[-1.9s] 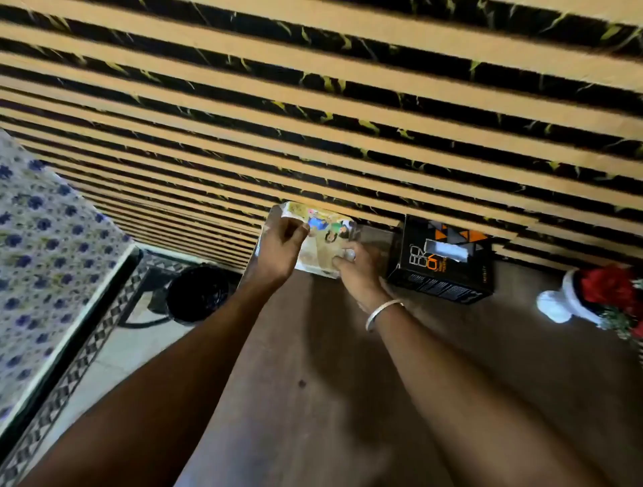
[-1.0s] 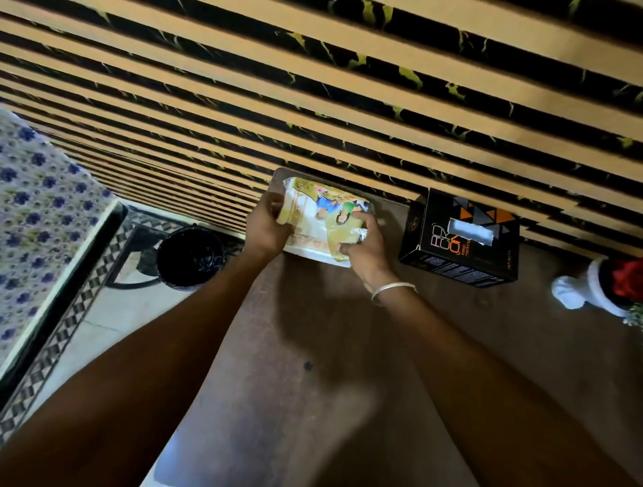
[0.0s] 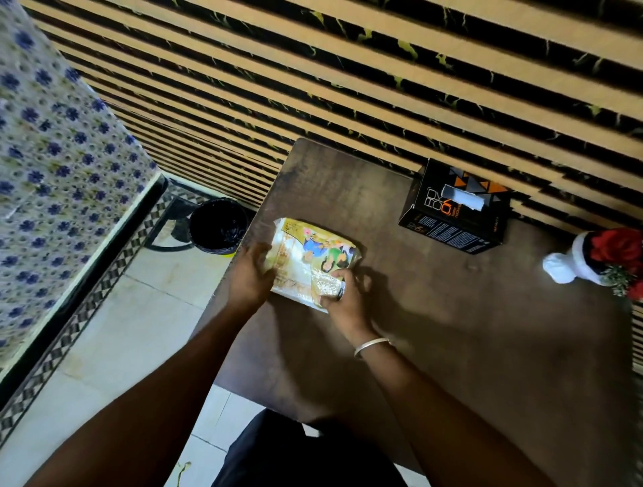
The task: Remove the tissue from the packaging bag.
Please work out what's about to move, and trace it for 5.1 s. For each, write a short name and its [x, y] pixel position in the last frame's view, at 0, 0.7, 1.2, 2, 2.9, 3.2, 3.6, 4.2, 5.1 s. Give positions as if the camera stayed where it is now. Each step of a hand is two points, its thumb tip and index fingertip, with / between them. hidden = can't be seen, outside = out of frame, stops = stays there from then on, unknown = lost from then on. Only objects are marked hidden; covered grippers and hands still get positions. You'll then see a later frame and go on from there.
clear and yellow plastic packaging bag: [309, 263] [310, 259] [307, 262] [294, 280] [297, 279] [296, 282] [289, 289] [294, 294] [296, 286]
stack of white tissues with orange border: [307, 264] [308, 260] [303, 263] [296, 274] [299, 276] [296, 278] [289, 285] [295, 290] [301, 279]
left hand: [275, 273]/[270, 250] [306, 273]/[297, 260] [285, 294]/[286, 288] [263, 333]/[267, 325] [278, 310]/[284, 310] [278, 303]/[279, 305] [278, 298]/[274, 292] [294, 299]/[289, 289] [294, 316]/[288, 285]
right hand: [320, 302]/[330, 278] [308, 301]/[318, 257] [313, 298]/[308, 296] [287, 333]/[296, 328] [286, 329]/[295, 322] [287, 346]/[293, 321] [313, 262]/[322, 249] [321, 274]/[328, 266] [331, 289]/[335, 267]

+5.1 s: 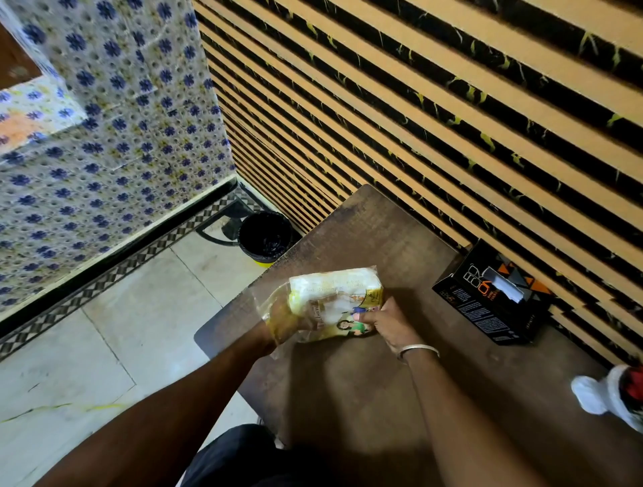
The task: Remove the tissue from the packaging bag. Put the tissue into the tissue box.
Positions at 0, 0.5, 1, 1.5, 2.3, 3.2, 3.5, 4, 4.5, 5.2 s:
clear and yellow plastic packaging bag: [323, 304] [336, 299] [364, 280] [357, 263] [364, 267] [364, 267] [363, 261] [359, 252] stops
stack of white tissues with orange border: [330, 300] [320, 297] [253, 249] [305, 334] [313, 331] [294, 317] stops
black tissue box with orange triangles: [493, 291] [493, 291] [493, 291] [493, 291] [493, 291] [493, 291] [493, 291] [493, 291] [505, 294] [517, 405]
left hand: [311, 331]/[316, 301] [304, 301]/[306, 298] [243, 269]/[249, 262] [294, 331]/[300, 323] [305, 311]/[291, 286] [334, 298]/[322, 269] [350, 291]/[334, 270] [438, 282]/[423, 259] [487, 279]/[480, 271] [476, 408]/[460, 371]
right hand: [352, 321]/[361, 303] [373, 300]/[371, 295] [395, 299]/[399, 295] [391, 290]/[400, 295] [330, 330]/[338, 327] [375, 327]/[409, 304] [377, 304]/[399, 285] [489, 322]/[534, 332] [520, 323]/[513, 324] [525, 466]/[555, 460]

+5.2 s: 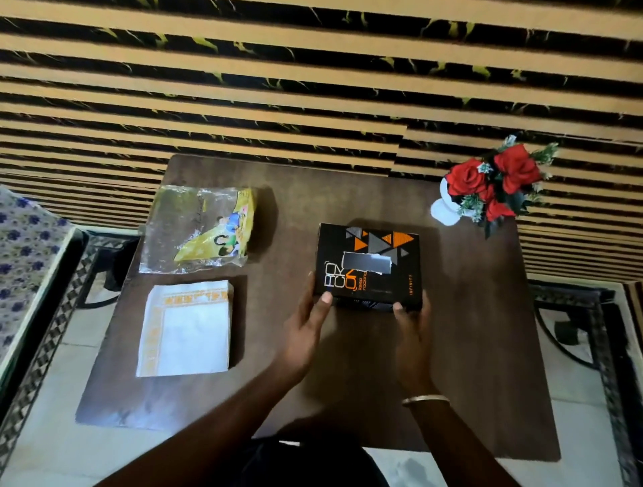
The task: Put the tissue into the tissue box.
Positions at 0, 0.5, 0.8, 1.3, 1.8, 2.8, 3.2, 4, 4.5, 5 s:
stack of white tissues with orange border: [187, 328] [187, 328] [187, 328] [187, 328] [187, 328] [187, 328] [187, 328] [187, 328] [187, 328] [202, 323]
black tissue box with orange triangles: [368, 266] [368, 296] [364, 296] [365, 295] [364, 291] [365, 292] [364, 297] stops
left hand: [331, 294]/[317, 271] [323, 328]/[312, 300] [302, 344]/[285, 317] [309, 328]/[303, 301] [304, 326]/[307, 312] [290, 307]/[295, 322] [313, 344]/[293, 312] [321, 338]/[285, 296] [255, 307]/[246, 287] [187, 328]/[136, 328]
right hand: [399, 307]/[420, 285] [393, 336]/[421, 316] [332, 327]/[384, 261] [324, 337]/[325, 252] [325, 336]/[326, 254] [309, 301]/[313, 269] [305, 301]/[317, 244] [319, 339]/[315, 254] [324, 336]/[307, 270] [324, 339]/[308, 282]

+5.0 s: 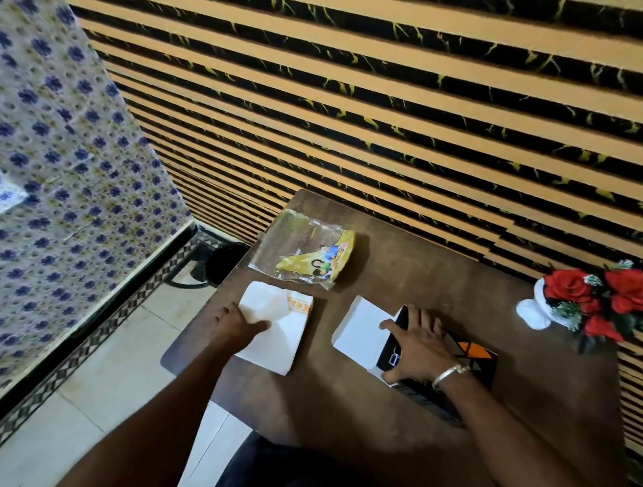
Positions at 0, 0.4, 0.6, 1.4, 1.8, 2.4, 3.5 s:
stack of white tissues with orange border: [273, 326] [274, 327] [277, 328] [289, 311] [339, 308] [343, 344] [358, 350]
black tissue box with orange triangles: [438, 359] [435, 361] [435, 362] [435, 359] [431, 363] [432, 361] [425, 364]
left hand: [270, 322]/[231, 307] [273, 321]/[262, 318] [274, 322]/[263, 321] [266, 322]/[277, 315] [315, 327]/[329, 317] [315, 343]/[323, 340] [343, 341]/[349, 346]
right hand: [386, 379]/[383, 323] [384, 379]/[383, 324] [384, 380]/[383, 323] [384, 380]/[384, 317] [381, 396]/[385, 317] [382, 391]/[392, 306] [378, 400]/[378, 310]

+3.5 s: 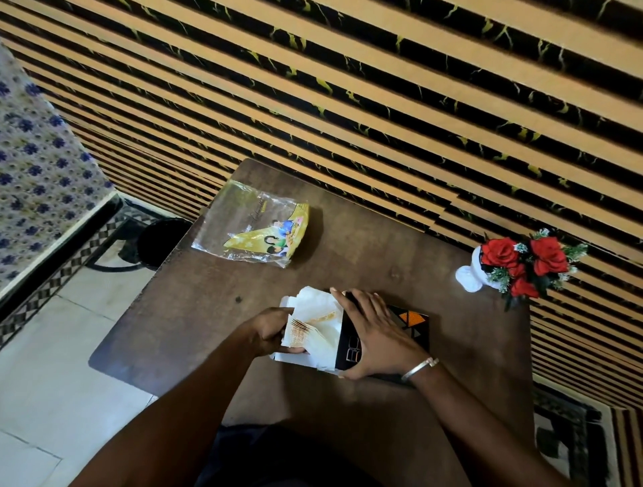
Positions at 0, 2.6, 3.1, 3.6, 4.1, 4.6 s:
black tissue box with orange triangles: [383, 336] [378, 347] stops
right hand: [339, 376]/[337, 288] [330, 384]/[323, 297] [329, 382]/[323, 295] [321, 380]/[323, 296] [320, 350]/[320, 321] [322, 343]/[320, 312]

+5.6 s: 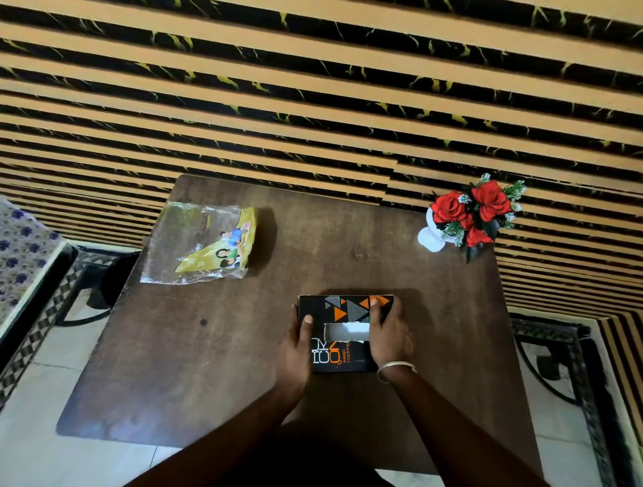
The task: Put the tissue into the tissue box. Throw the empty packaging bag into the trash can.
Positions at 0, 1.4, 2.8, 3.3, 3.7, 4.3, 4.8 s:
clear and yellow plastic packaging bag: [200, 243] [200, 243] [207, 240] [216, 250] [223, 255] [202, 248] [59, 260]
black tissue box with orange triangles: [348, 332] [347, 218] [354, 213] stops
left hand: [310, 317]/[306, 310] [317, 190]/[318, 189] [177, 229]/[143, 220] [195, 242]/[181, 224] [204, 248]/[211, 241] [194, 257]/[203, 249] [35, 289]/[52, 269]
right hand: [375, 301]/[393, 295] [383, 193]/[385, 197] [250, 240]/[268, 209] [242, 266]/[233, 215] [245, 263]/[222, 242] [218, 261]/[199, 248] [83, 282]/[46, 249]

